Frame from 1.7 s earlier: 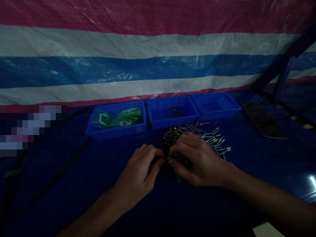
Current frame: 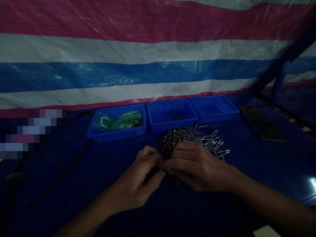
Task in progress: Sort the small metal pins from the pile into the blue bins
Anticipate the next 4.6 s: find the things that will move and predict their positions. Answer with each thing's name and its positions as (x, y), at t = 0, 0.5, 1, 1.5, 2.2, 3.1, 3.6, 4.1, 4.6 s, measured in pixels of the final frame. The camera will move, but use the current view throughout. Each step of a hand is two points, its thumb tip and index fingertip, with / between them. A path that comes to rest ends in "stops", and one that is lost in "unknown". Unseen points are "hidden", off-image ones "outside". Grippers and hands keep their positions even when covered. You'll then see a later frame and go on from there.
small metal pin: (167, 170) (185, 124) hidden hidden hidden hidden hidden hidden hidden
small metal pin: hidden hidden hidden (160, 154) (163, 159) (164, 113) stops
small metal pin: hidden hidden hidden hidden hidden (165, 167) (162, 163) (165, 160) (163, 159)
left hand: (163, 171)/(165, 175) (159, 158)/(160, 151) (153, 155)/(155, 154) (157, 157)/(159, 157) (158, 160)/(159, 163) (164, 170)/(165, 170) (159, 166)/(161, 166) (161, 164)/(164, 162) (159, 161)/(162, 162)
right hand: (172, 173)/(163, 170) (185, 128)/(181, 123) (165, 159)/(164, 152) (165, 157)/(164, 155) (165, 161)/(165, 158) (183, 136)/(176, 125) (166, 172)/(162, 164) (170, 162)/(167, 157) (168, 164)/(164, 159)

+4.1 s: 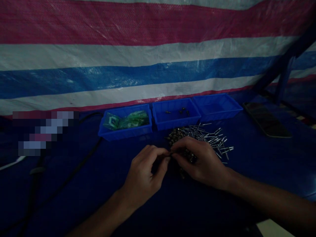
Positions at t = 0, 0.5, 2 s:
left hand: (166, 159)/(170, 157) (165, 156)/(168, 157) (167, 150)/(170, 142)
right hand: (175, 157)/(172, 152) (174, 159)/(170, 154) (193, 119)/(192, 99)

